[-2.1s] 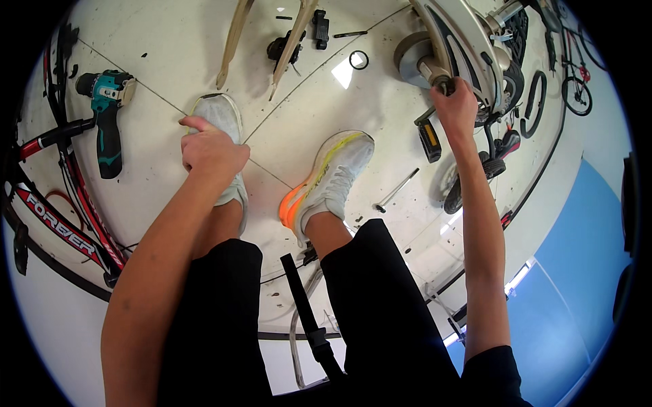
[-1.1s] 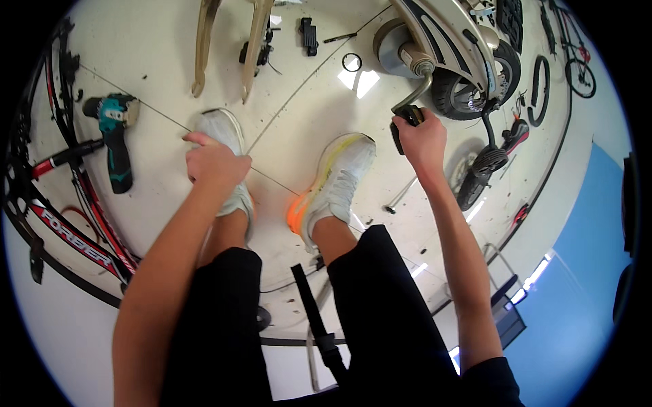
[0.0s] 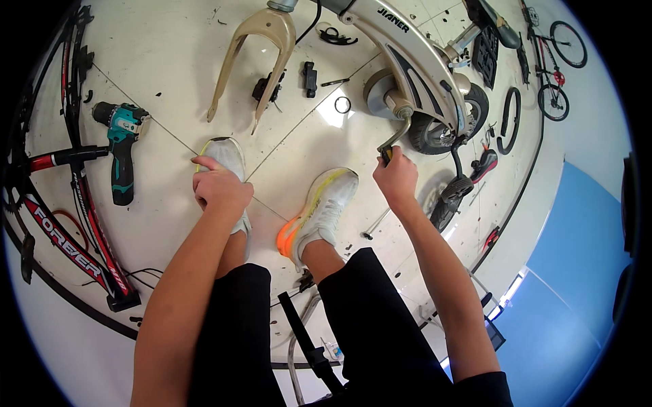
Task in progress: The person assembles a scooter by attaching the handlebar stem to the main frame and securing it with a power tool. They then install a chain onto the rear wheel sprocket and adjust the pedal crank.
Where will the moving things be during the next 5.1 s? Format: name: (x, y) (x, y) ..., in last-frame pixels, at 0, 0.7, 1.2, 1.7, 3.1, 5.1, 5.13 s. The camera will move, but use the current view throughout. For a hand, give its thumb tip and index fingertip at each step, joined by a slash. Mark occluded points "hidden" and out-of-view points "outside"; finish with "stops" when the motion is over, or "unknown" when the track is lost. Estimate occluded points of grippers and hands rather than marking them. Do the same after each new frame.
gold JIANER children's bike: (418, 66) (411, 62) (407, 59) (413, 70) (420, 94) (414, 78) (412, 78)
black pedal with crank arm: (387, 153) (386, 153) (361, 136) (357, 113) stops
left hand: (243, 191)/(195, 158) (240, 192)/(194, 159) (241, 191)/(195, 157) (272, 155)/(221, 129) (300, 169)/(299, 165) (347, 229)/(290, 121) (347, 225)/(292, 122)
right hand: (381, 160)/(391, 157) (380, 159)/(390, 157) (357, 145)/(366, 142) (340, 133)/(344, 126) stops

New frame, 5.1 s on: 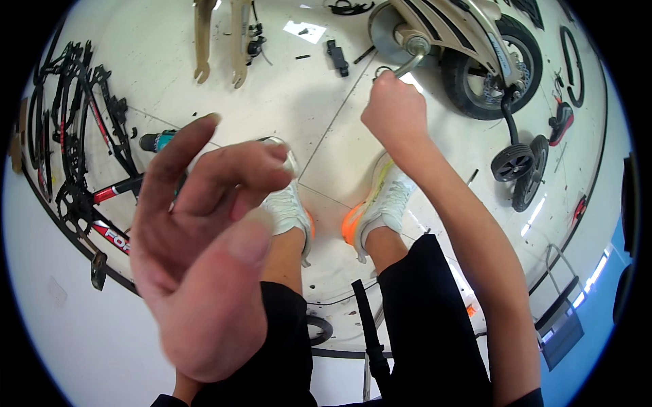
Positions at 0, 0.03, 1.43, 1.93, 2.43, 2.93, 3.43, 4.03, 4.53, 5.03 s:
gold JIANER children's bike: (443, 22) (441, 23) (436, 17) (438, 20) (438, 21) (441, 21) (439, 18) (435, 15) (447, 33) (463, 34)
black pedal with crank arm: (397, 74) (396, 76) (397, 75) (397, 75) (396, 75) (397, 75) (396, 77) (391, 81) (397, 88) (429, 106)
left hand: (246, 251)/(226, 122) (253, 244)/(228, 121) (272, 191)/(250, 135) (313, 215)/(292, 124) (332, 228)/(310, 127) (333, 232)/(312, 135) (261, 171)/(308, 164) (228, 85)/(230, 90) (236, 54)/(236, 57) (250, 64)/(255, 43)
right hand: (381, 104)/(387, 94) (382, 104)/(387, 94) (386, 103)/(388, 95) (383, 103)/(387, 96) (383, 102)/(386, 94) (383, 102)/(387, 94) (383, 104)/(386, 94) (385, 114)/(388, 93) (396, 120)/(397, 98) (436, 132)/(434, 121)

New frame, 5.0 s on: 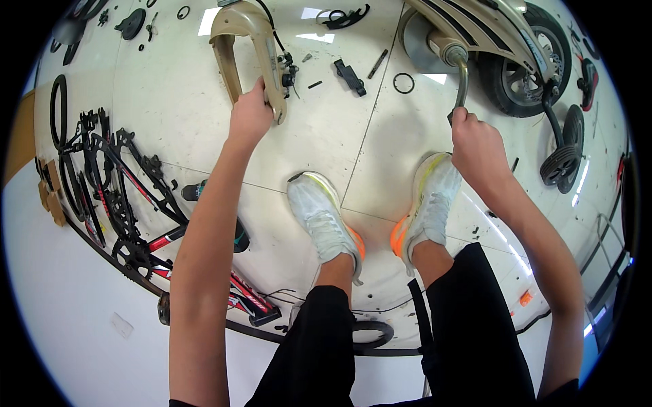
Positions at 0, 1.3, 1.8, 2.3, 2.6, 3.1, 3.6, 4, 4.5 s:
gold JIANER children's bike: (474, 20) (473, 25) (469, 11) (450, 16) (427, 25) (428, 70) (434, 59) (416, 58) (412, 58)
black pedal with crank arm: (456, 112) (426, 119) (380, 79) (404, 125) (405, 162) (420, 210) (432, 209) stops
metal ball bearing ring: hidden (274, 83) (270, 81) (300, 121) (333, 169) (363, 150) (397, 196) (388, 185) (381, 182)
left hand: (268, 100)/(266, 77) (265, 93)/(262, 100) (281, 89)/(259, 85) (308, 121)/(298, 120) (322, 168)/(325, 161) (363, 172)/(364, 167) (396, 204)/(403, 194) (380, 182)/(394, 182) (375, 182)/(381, 180)
right hand: (468, 138)/(465, 127) (434, 102)/(444, 124) (397, 60)/(382, 79) (414, 119)/(411, 125) (413, 162)/(416, 162) (427, 216)/(433, 206) (485, 29)/(501, 21) (479, 33)/(490, 50) (490, 39)/(511, 62)

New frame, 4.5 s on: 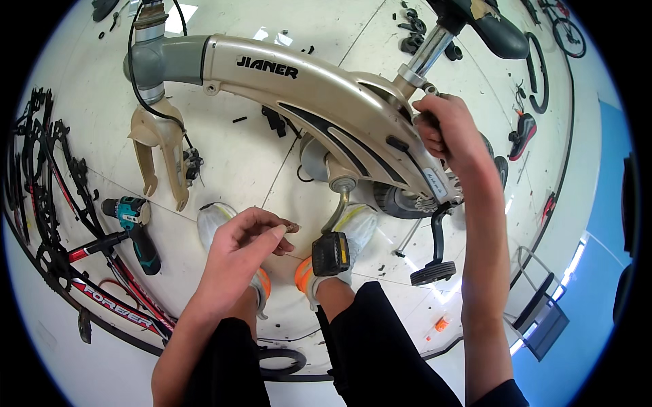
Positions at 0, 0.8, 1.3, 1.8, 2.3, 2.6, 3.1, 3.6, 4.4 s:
gold JIANER children's bike: (336, 112) (407, 175) stops
metal ball bearing ring: (285, 229) hidden outside outside outside outside outside outside outside

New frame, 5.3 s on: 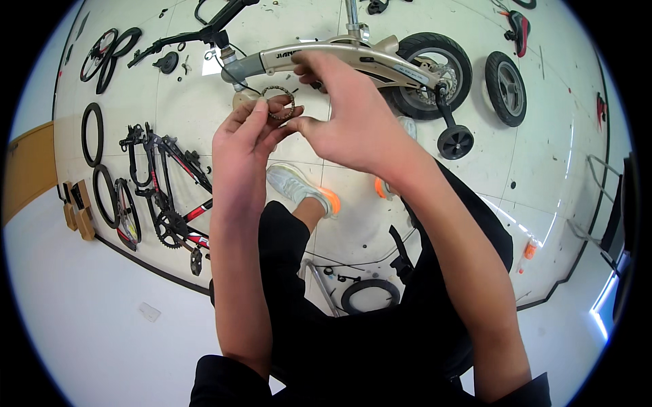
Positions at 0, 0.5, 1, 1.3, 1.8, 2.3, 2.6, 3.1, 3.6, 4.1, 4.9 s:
metal ball bearing ring: (277, 103) (294, 110) (293, 112) (289, 113) (291, 115) (295, 104) (293, 103) (290, 107) (297, 91) (286, 98) (294, 89)
left hand: (260, 99)/(279, 100) (276, 104)/(291, 110) (276, 105)/(292, 110) (272, 107)/(288, 110) (272, 107)/(285, 118) (255, 93)/(291, 101) (256, 98)/(291, 102) (263, 106)/(283, 109) (266, 101)/(284, 89) (260, 102)/(272, 90) (285, 102)/(287, 97)
right hand: (301, 112)/(302, 63) (307, 123)/(305, 100) (309, 123)/(314, 114) (306, 125)/(314, 115) (308, 124)/(313, 116) (298, 123)/(314, 107) (293, 126)/(318, 106) (289, 135)/(317, 113) (294, 115)/(325, 97) (302, 104)/(303, 71) (311, 81)/(310, 88)

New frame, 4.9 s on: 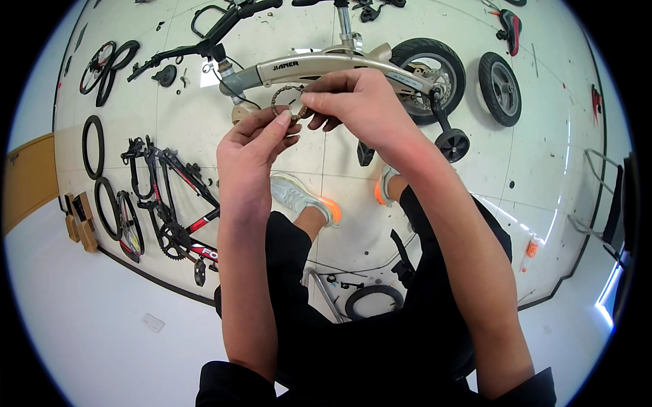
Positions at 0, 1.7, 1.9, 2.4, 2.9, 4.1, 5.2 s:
metal ball bearing ring: (289, 103) (312, 119) (306, 120) (284, 112) (290, 107) (302, 108) (297, 104)
left hand: (281, 116)/(283, 110) (299, 117)/(291, 106) (291, 115)/(287, 109) (268, 106)/(269, 102) (265, 105)/(281, 100) (279, 112)/(280, 105) (288, 108)/(294, 115)
right hand: (306, 95)/(305, 101) (301, 101)/(310, 109) (300, 100)/(307, 111) (297, 113)/(300, 122) (306, 106)/(307, 112) (303, 126)/(299, 101) (304, 85)/(312, 105)

